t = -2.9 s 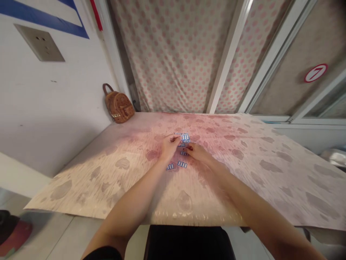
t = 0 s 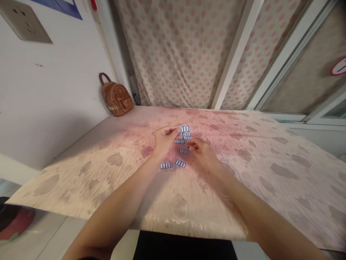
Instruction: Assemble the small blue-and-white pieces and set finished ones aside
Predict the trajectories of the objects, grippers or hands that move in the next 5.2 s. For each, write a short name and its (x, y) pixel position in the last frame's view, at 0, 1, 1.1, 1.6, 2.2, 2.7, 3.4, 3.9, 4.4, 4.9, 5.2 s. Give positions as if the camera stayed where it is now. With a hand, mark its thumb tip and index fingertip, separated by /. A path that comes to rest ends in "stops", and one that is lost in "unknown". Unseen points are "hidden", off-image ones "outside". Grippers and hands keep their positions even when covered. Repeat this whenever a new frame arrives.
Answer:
small stack of blue-and-white pieces: (184, 129) (184, 131) (183, 131) (186, 133) (188, 136) (191, 137) (193, 137) (188, 133) (185, 132) (186, 132) (189, 136)
blue-and-white striped piece: (184, 151) (188, 145) (192, 138) (192, 139) (199, 134) (194, 136) hidden hidden hidden hidden hidden
blue-and-white striped piece: (181, 164) (181, 164) (181, 164) (181, 164) (181, 164) (181, 164) (181, 164) (181, 164) (180, 164) (183, 152) (193, 137)
left hand: (183, 129)/(182, 129) (180, 131)/(181, 131) (180, 132)/(181, 132) (182, 134)/(184, 134) (184, 135)/(185, 135) (188, 136)/(189, 135) (189, 137)/(190, 136) (185, 133)/(185, 133) (181, 132)/(182, 132) (183, 133)/(183, 132) (187, 136)/(187, 135)
right hand: (192, 147)/(188, 144) (192, 144)/(189, 145) (196, 140)/(193, 140) (197, 137)/(195, 137) (200, 136)/(200, 140) (195, 140)/(198, 147) (194, 140)/(196, 146) (193, 143)/(193, 145) (185, 165)/(179, 162) (187, 155)/(185, 156) (197, 141)/(194, 142)

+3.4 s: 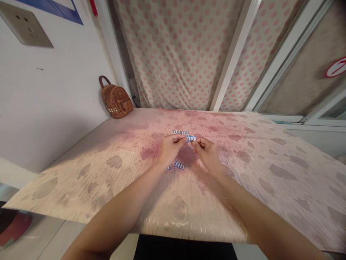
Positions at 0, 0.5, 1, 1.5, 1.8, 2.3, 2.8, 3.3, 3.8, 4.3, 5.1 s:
small stack of blue-and-white pieces: (191, 139) (187, 135) (184, 134) (185, 134) (188, 138) (189, 140) stops
blue-and-white striped piece: (180, 166) (180, 166) (179, 166) (182, 154) (192, 139) (192, 142) hidden hidden hidden hidden hidden
left hand: (188, 139)/(189, 138) (184, 135)/(184, 135) (180, 134)/(181, 134) (182, 135)/(182, 134) (186, 138)/(186, 137) (187, 139)/(188, 139) stops
right hand: (193, 142)/(195, 147) (191, 144)/(192, 147) (184, 167)/(178, 164) (186, 157)/(184, 158) (196, 143)/(193, 144) (198, 143)/(197, 145) (199, 142)/(199, 145) (199, 142)/(199, 146) (199, 142)/(200, 147) (194, 145)/(190, 136) (197, 141)/(196, 145)

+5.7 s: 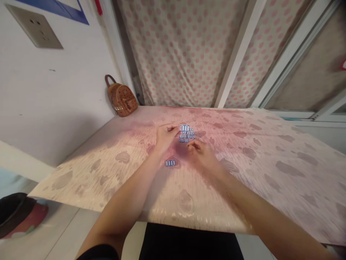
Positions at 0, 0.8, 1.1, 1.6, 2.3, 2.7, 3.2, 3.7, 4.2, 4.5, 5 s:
small stack of blue-and-white pieces: (185, 128) (183, 128) (184, 129) (191, 132) (196, 138) (196, 138) (197, 138) (197, 137) (196, 136) (197, 136) (198, 141)
blue-and-white striped piece: (170, 163) (170, 166) (171, 167) (196, 137) (197, 139) hidden hidden hidden hidden hidden hidden
left hand: (181, 128)/(183, 128) (180, 127)/(181, 127) (180, 128)/(181, 127) (188, 131)/(188, 132) (193, 136)/(194, 135) (194, 137)/(195, 136) (194, 137)/(195, 136) (193, 135)/(194, 135) (192, 134)/(193, 134) (193, 135)/(193, 134) (183, 136)/(184, 136)
right hand: (190, 147)/(187, 150) (175, 166)/(174, 166) (176, 168)/(171, 166) (201, 140)/(195, 137) (202, 139)/(200, 140) (202, 139)/(199, 139) (201, 139)/(199, 139) (197, 140)/(195, 131) (202, 135)/(199, 135) (202, 136)/(201, 138) (204, 141)/(204, 143)

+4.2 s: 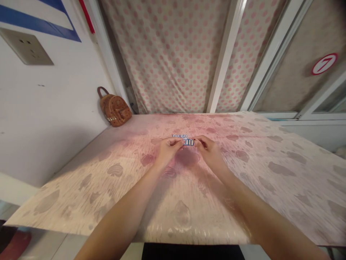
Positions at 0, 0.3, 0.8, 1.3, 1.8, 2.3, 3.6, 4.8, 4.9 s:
left hand: (185, 141)/(186, 141) (186, 142)/(186, 141) (177, 143)/(178, 143) (169, 143)/(172, 143) (170, 144)/(172, 144) (171, 145)/(172, 144) (165, 143)/(168, 141) (167, 145)/(170, 145) (167, 145)/(170, 146)
right hand: (195, 142)/(192, 142) (195, 142)/(194, 144) (198, 146)/(198, 149) (192, 146)/(194, 148) (192, 146)/(193, 148) (192, 143)/(195, 145) (207, 143)/(207, 147) (206, 145)/(197, 140) unknown

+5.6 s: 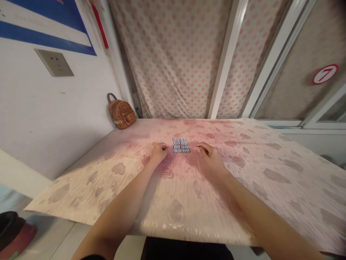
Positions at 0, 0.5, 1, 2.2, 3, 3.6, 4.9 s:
pile of blue-and-white pieces: (181, 145) (181, 146) (182, 149) (176, 163) (176, 164) stops
left hand: (167, 149)/(171, 149) (174, 144)/(174, 141) (184, 157)/(187, 155) (180, 145)/(182, 141) (184, 147)/(181, 146) (182, 174)/(186, 163) (183, 152)/(179, 160)
right hand: (202, 150)/(195, 148) (204, 149)/(197, 148) (207, 148)/(200, 147) (201, 155)/(196, 149) (204, 150)/(198, 150) (194, 159)/(194, 156) (187, 159)/(189, 161)

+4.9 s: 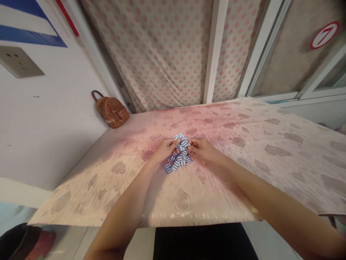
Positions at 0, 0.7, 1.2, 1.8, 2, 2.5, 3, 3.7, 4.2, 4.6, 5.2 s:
pile of blue-and-white pieces: (178, 155) (180, 155) (182, 155) (183, 156) (183, 157) (186, 154) (185, 157) (178, 159) (184, 158) (184, 159) (189, 156)
left hand: (182, 141)/(178, 150) (183, 144)/(178, 147) (176, 149)/(172, 146) (170, 149)/(172, 147) (179, 150)/(182, 148) (173, 145)/(175, 145) (181, 151)/(180, 148) (176, 150)/(178, 148) (188, 159)/(186, 155) (187, 151)/(185, 150) (187, 150)/(185, 151)
right hand: (187, 147)/(189, 149) (192, 144)/(194, 146) (201, 143)/(202, 143) (200, 146)/(196, 147) (198, 148)/(191, 149) (207, 138)/(201, 136) (198, 144)/(193, 146) (190, 154)/(190, 154) (196, 144)/(194, 146) (192, 148)/(194, 151) (198, 139)/(198, 143)

